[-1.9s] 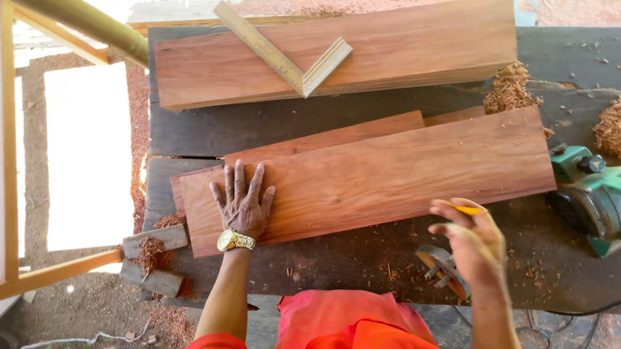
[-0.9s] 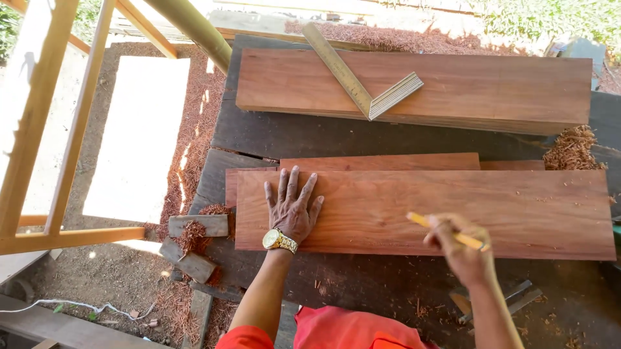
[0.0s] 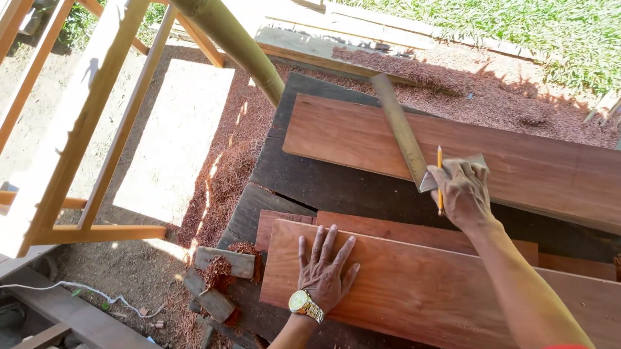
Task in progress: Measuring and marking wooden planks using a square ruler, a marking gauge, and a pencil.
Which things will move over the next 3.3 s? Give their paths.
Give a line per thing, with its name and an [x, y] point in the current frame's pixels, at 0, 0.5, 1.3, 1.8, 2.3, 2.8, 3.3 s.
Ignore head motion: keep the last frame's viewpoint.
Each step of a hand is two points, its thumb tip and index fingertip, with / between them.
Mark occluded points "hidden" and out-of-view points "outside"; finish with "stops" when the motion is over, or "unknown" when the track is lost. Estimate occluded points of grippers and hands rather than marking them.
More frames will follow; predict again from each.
yellow pencil: [440, 180] outside hidden hidden hidden outside outside
metal try square: [411, 150] [497, 309] [503, 285] stops
long reddish wooden plank: [466, 160] [451, 164] [417, 174] [424, 157] [431, 169] [456, 160] [457, 144]
left hand: [356, 267]/[351, 238] [277, 134]/[265, 133] [276, 109]/[269, 119] [273, 134]/[268, 142] [258, 135]/[257, 130] [268, 119]/[263, 103] [266, 97]/[262, 90]
right hand: [434, 191]/[431, 168] [454, 347]/[482, 342] outside outside outside outside outside

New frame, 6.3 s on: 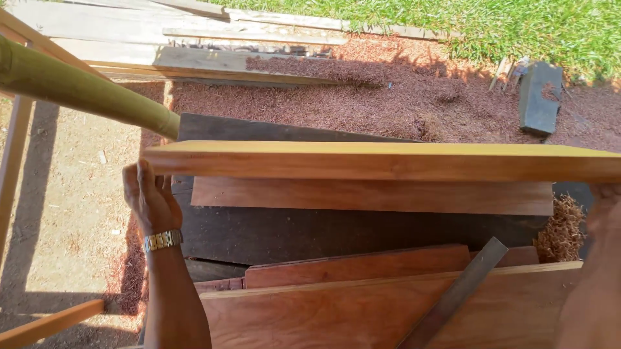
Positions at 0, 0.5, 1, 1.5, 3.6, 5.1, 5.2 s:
yellow pencil: hidden [613, 209] [585, 181] [400, 189] hidden [574, 207] [578, 200]
long reddish wooden plank: [383, 162] [370, 183] [379, 187] [370, 184] [362, 214] [373, 213] [376, 199]
left hand: [142, 161]/[148, 168] [159, 207]/[159, 206] [191, 226]/[174, 203] [190, 224]/[174, 201] [180, 208]/[188, 224] [188, 204]/[184, 207] [187, 189]/[182, 192]
right hand: [619, 177]/[606, 168] [583, 193]/[595, 184] [582, 179]/[565, 170] [384, 181]/[382, 178] [472, 153]/[466, 147] [558, 192]/[570, 195] [559, 185]/[569, 189]

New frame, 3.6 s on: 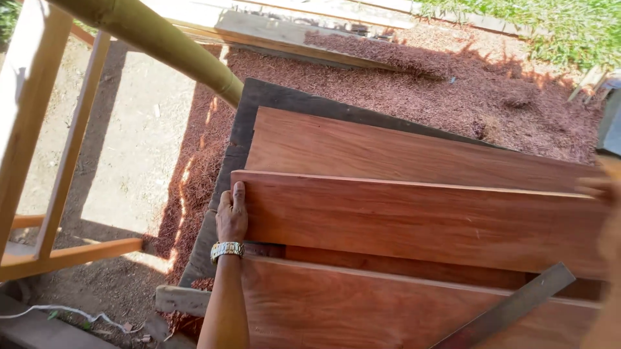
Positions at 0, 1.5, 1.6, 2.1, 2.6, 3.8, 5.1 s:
metal try square: [500, 315] [500, 315] [500, 315] [500, 315] [500, 315] [500, 315] [577, 281]
long reddish wooden plank: [422, 223] [440, 226] [445, 212] [453, 190] stops
left hand: [238, 184]/[240, 201] [244, 181]/[238, 183] [245, 166]/[239, 169] [307, 202]/[298, 184] [354, 271]/[343, 254] [364, 286]/[345, 244] [235, 296]/[231, 284]
right hand: [569, 180]/[560, 171] outside outside outside outside outside outside

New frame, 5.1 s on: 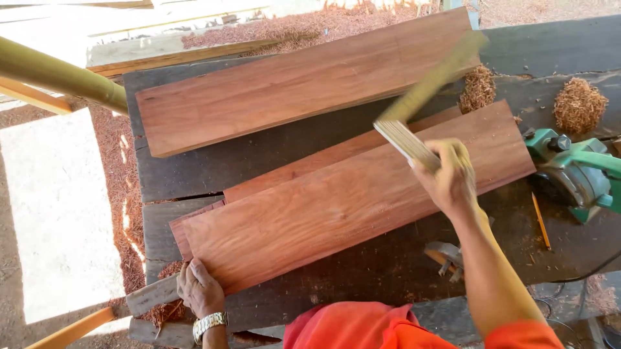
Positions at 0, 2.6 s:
metal try square: [412, 102] [316, 57]
right hand: [413, 160]/[425, 149] [496, 249]/[503, 233]

